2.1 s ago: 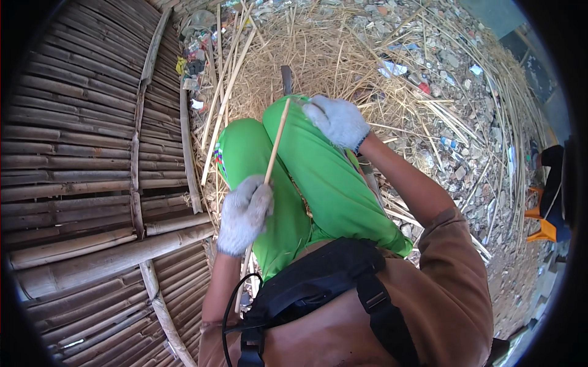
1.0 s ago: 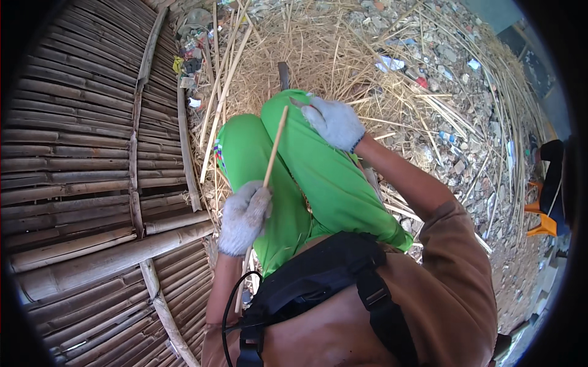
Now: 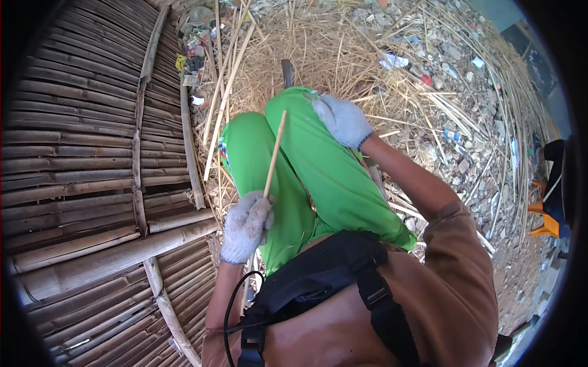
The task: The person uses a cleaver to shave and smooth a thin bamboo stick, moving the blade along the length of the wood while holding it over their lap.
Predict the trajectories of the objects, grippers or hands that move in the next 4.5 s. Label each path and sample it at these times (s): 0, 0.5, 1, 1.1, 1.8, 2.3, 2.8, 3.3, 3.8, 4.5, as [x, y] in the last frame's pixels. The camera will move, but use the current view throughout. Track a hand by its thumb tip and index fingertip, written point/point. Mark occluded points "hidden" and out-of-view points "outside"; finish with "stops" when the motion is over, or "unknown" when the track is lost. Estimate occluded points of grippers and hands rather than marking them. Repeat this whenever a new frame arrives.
thin bamboo stick: [264, 204] [275, 178] [256, 212] [260, 201] [272, 183] [230, 184] [178, 127] [238, 92] [323, 69] [295, 77]
red utility knife: [320, 102] [310, 112] [325, 104] [323, 104] [306, 115] [370, 129] hidden hidden hidden [402, 165]
long dark cleaver: [288, 78] [288, 78] [288, 78] [288, 78] [288, 78] [288, 78] [288, 78] [298, 71] [418, 55] [388, 60]
left hand: [266, 198]/[274, 203] [282, 162]/[288, 169] [260, 207]/[268, 211] [261, 198]/[269, 200] [276, 166]/[285, 171] [225, 194]/[237, 184] [175, 129]/[182, 115] [239, 98]/[242, 99] [326, 71]/[325, 72] [301, 83]/[299, 84]
right hand: [313, 105]/[319, 106] [300, 114]/[316, 115] [317, 105]/[324, 107] [318, 106]/[325, 109] [296, 119]/[309, 118] [364, 126]/[375, 130] [310, 124]/[314, 121] [289, 129]/[288, 119] [389, 127]/[392, 121] [367, 125]/[370, 126]

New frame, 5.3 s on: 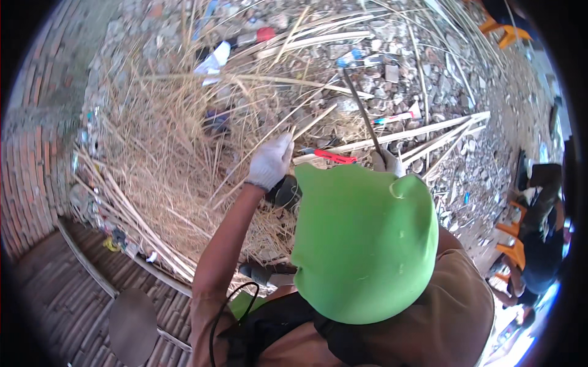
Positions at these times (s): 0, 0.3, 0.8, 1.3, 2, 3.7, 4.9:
thin bamboo stick: [290, 135] hidden hidden hidden hidden hidden [165, 273]
long dark cleaver: [369, 127] [369, 112] [361, 115] [364, 117] [389, 81] [361, 92] [295, 118]
left hand: [293, 146]/[289, 144] [308, 134]/[304, 135] [311, 135]/[306, 133] [307, 137]/[305, 131] [304, 135]/[302, 130] [307, 134]/[303, 134] [167, 269]/[164, 259]
right hand: [375, 155]/[375, 154] [374, 148]/[373, 149] [368, 148]/[369, 152] [370, 142]/[370, 146] [378, 123]/[372, 129] [365, 125]/[365, 133] [344, 152]/[347, 144]

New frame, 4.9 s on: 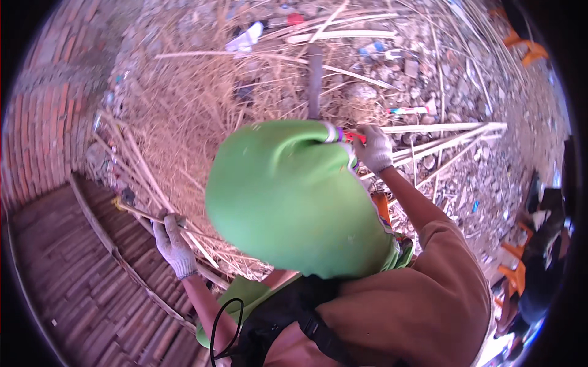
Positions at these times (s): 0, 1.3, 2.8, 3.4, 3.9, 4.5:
long dark cleaver: [314, 96] [367, 97] [359, 121] [359, 121] [359, 121] [317, 100]
wide flat bamboo strip: hidden hidden [372, 33] [257, 46] [133, 219] [123, 257]
left hand: [167, 218]/[165, 209] [243, 299]/[228, 293] [159, 315]/[152, 311] [124, 180]/[90, 161] [137, 236]/[133, 223] [130, 299]/[119, 278]
right hand: [358, 135]/[361, 128] [375, 122]/[382, 109] [457, 72]/[467, 69] [391, 76]/[397, 62] [360, 83]/[366, 68] [377, 127]/[381, 123]

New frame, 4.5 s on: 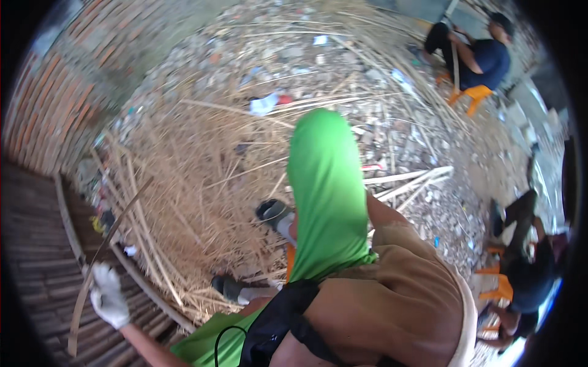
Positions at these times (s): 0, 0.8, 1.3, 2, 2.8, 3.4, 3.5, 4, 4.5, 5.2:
long dark cleaver: [297, 148] [211, 62] [177, 258] [155, 259] [158, 246] [202, 227] [203, 228] [176, 250] [177, 246] [233, 207]
wide flat bamboo strip: [103, 246] [106, 270] [122, 275] [125, 277] [125, 271] [132, 263] stops
left hand: [95, 290]/[90, 266] [73, 334]/[76, 332] [86, 290]/[92, 281] [96, 288]/[103, 278] [94, 283]/[99, 273] [92, 282]/[98, 277] [92, 284]/[98, 278] [91, 283]/[96, 276] [91, 284]/[97, 278] [93, 287]/[100, 282]
right hand: [339, 186]/[342, 184] [232, 107]/[228, 95] [178, 271]/[183, 263] [172, 268]/[180, 262] [186, 257]/[194, 253] [214, 240]/[222, 240] [216, 239]/[224, 239] [193, 257]/[202, 256] [200, 248]/[207, 247] [238, 223]/[242, 222]

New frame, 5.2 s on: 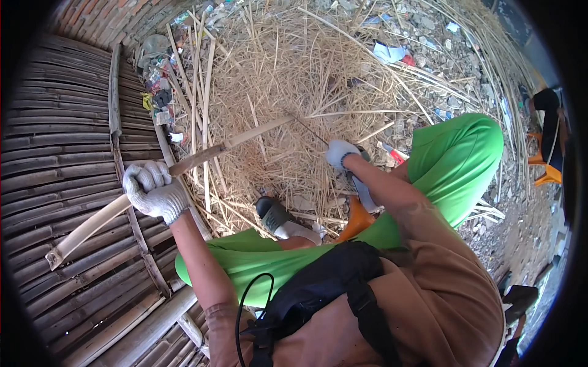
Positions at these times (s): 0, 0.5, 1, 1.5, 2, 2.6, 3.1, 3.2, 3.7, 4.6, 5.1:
long dark cleaver: [318, 137] [315, 136] [231, 142] [207, 160] [211, 154] [282, 138] [290, 138] [282, 137] [285, 141] [317, 134] [239, 161]
wide flat bamboo strip: [191, 161] [184, 167] [172, 156] [172, 168] [176, 159] [182, 156] [181, 159] [178, 159] [179, 160] [182, 153] [182, 171]
left hand: [125, 180]/[136, 175] [123, 179]/[136, 172] [110, 196]/[138, 175] [121, 210]/[145, 187] [117, 199]/[148, 178] [117, 200]/[149, 177] [115, 203]/[143, 181] [115, 204]/[141, 181] [115, 205]/[142, 180] [115, 197]/[141, 175] [118, 214]/[148, 197]
right hand: [319, 155]/[320, 156] [324, 160]/[329, 160] [257, 166]/[266, 165] [239, 177]/[249, 176] [248, 173]/[257, 170] [286, 162]/[294, 163] [293, 160]/[301, 160] [286, 162]/[295, 164] [292, 165]/[299, 164] [320, 164]/[323, 163] [264, 180]/[272, 179]

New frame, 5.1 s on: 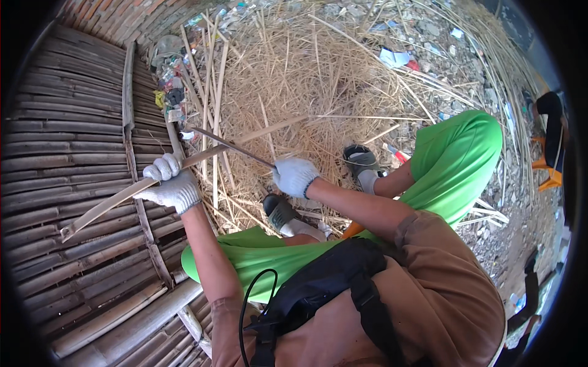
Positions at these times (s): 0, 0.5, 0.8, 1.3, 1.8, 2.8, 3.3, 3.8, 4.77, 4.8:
long dark cleaver: [250, 154] [250, 146] [249, 149] [245, 143] [271, 145] [303, 152] [320, 154] [308, 150] [304, 90] [312, 85]
wide flat bamboo strip: [195, 159] [197, 156] [183, 145] [187, 144] [197, 138] [187, 137] hidden hidden [206, 113] [207, 102]
left hand: [128, 196]/[160, 181] [129, 182]/[162, 180] [108, 161]/[146, 160] [119, 153]/[155, 155] [126, 138]/[163, 147] [119, 141]/[147, 138] unknown
right hand: [273, 174]/[281, 174] [270, 167]/[278, 165] [261, 164]/[269, 160] [259, 162]/[269, 161] [287, 163]/[294, 169] [311, 167]/[317, 169] [317, 162]/[328, 164] [319, 162]/[328, 162] [297, 115]/[302, 118] [301, 112]/[306, 115]

